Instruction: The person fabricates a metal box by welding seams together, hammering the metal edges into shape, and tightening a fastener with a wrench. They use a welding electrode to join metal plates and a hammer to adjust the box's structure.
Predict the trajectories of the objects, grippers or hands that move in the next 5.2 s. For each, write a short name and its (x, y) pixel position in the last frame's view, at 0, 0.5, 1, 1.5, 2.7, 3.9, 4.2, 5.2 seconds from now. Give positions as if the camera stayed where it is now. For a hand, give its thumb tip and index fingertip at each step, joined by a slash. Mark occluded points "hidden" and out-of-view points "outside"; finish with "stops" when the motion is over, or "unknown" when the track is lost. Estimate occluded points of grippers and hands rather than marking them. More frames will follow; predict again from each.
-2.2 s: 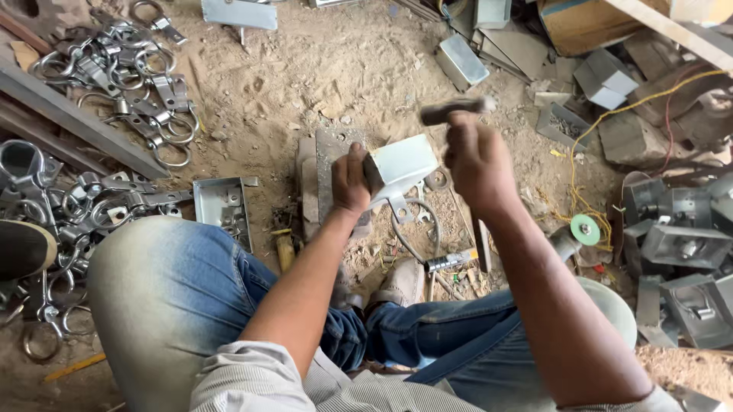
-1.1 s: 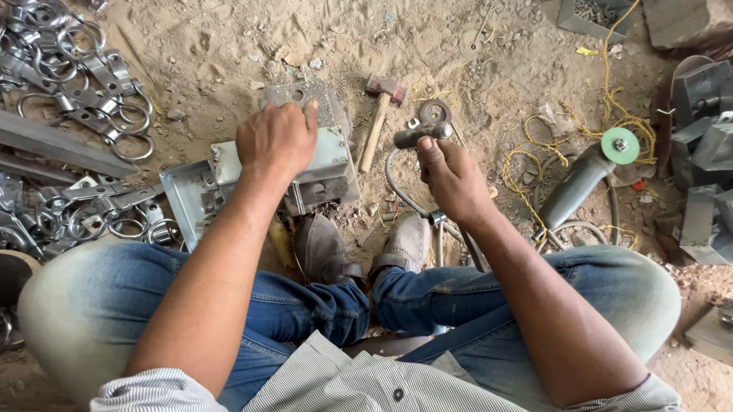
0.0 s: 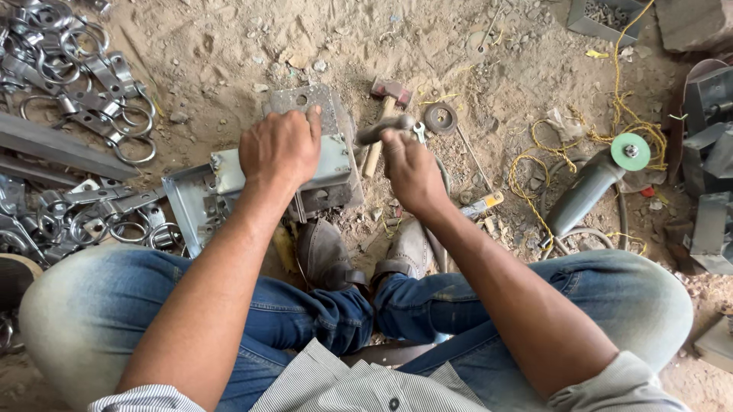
galvanized metal box: (305, 162) (284, 163) (306, 161) (314, 189) (298, 161) (299, 169) (300, 166) (293, 166)
ball-peen hammer with metal handle: (401, 160) (402, 200) (404, 218) (403, 218) (391, 186) (380, 173) (409, 166) (412, 166)
left hand: (316, 112)/(302, 154) (338, 139)/(304, 150) (360, 204)/(343, 182) (323, 161)/(304, 161) (303, 170)/(308, 131) (304, 171)/(312, 140) (304, 165)/(309, 138) (308, 154)/(308, 145)
right hand: (390, 134)/(385, 161) (378, 157)/(376, 157) (371, 164)/(378, 173) (366, 177)/(373, 177) (383, 166)/(387, 174) (370, 137)/(375, 142) (412, 124)/(381, 124) (426, 125)/(398, 142)

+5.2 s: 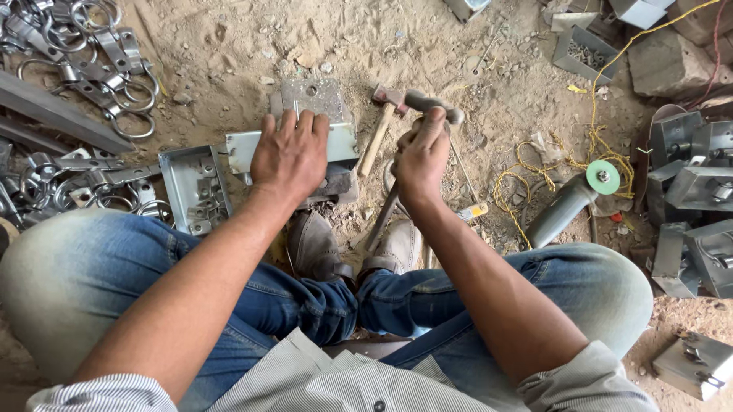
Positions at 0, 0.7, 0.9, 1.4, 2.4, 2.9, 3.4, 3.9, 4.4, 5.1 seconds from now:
galvanized metal box: (298, 147) (347, 134) (358, 127) (346, 146) (352, 142) (366, 123) (353, 137) (346, 117) (391, 143) (391, 143)
ball-peen hammer with metal handle: (412, 154) (445, 144) (445, 117) (335, 118) (362, 117) (339, 141) (368, 130) (453, 202) (448, 198) (467, 224)
left hand: (313, 135)/(314, 128) (310, 131)/(314, 106) (320, 126)/(321, 106) (325, 136)/(327, 108) (327, 135)/(327, 111) (329, 139)/(329, 111) (331, 136)/(331, 113) (333, 119)/(316, 101) (378, 201)/(337, 116) (343, 383)/(299, 276)
right hand: (428, 114)/(401, 132) (448, 91)/(428, 125) (427, 87)/(423, 108) (324, 113)/(354, 124) (336, 122)/(362, 130) (321, 145)/(347, 144) (358, 128)/(365, 134) (463, 171)/(458, 175) (447, 175)/(446, 176) (456, 189)/(454, 191)

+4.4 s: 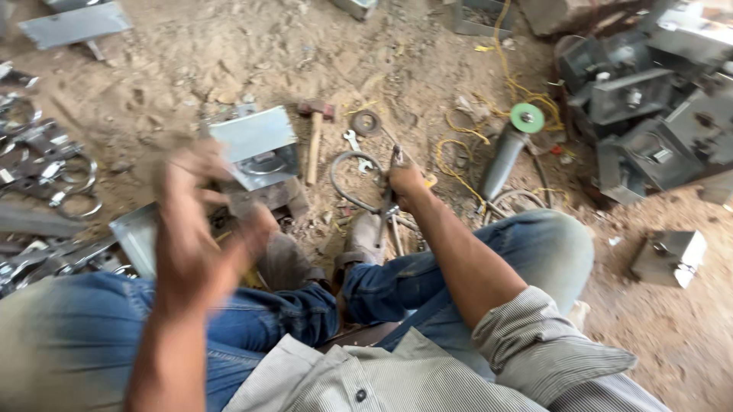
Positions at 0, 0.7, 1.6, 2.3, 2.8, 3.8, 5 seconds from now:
galvanized metal box: (257, 147) (257, 147) (257, 147) (289, 167) (324, 207) (259, 188) (269, 171)
ball-peen hammer with metal handle: (393, 189) (410, 209) (358, 161) (376, 206) (385, 236) (324, 195) (312, 138)
left hand: (271, 218)/(214, 155) (243, 389)/(182, 309) (371, 354)/(352, 308) (284, 200)/(256, 146) (314, 262)/(327, 202) (267, 261)/(222, 171) (231, 170)/(272, 117)
right hand: (385, 168)/(384, 170) (389, 179)/(390, 182) (317, 162)/(349, 72) (356, 134)/(338, 165) (341, 187)/(340, 209) (284, 187)/(290, 166) (327, 158)/(334, 183)

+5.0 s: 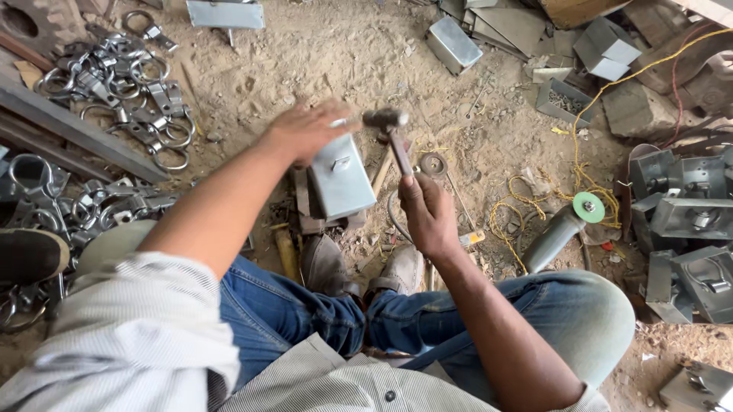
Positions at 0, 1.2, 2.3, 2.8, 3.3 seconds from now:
galvanized metal box: (339, 172) (329, 173) (331, 170) (327, 166) (318, 160)
ball-peen hammer with metal handle: (400, 154) (375, 179) (351, 167) (437, 182) (420, 219)
left hand: (305, 161)/(357, 125) (312, 212)/(284, 139) (315, 215)/(285, 142) (277, 143)/(291, 160) (274, 125)/(281, 145)
right hand: (409, 176)/(405, 200) (384, 191)/(390, 213) (363, 182)/(373, 209) (426, 179)/(425, 193) (407, 238)/(404, 240)

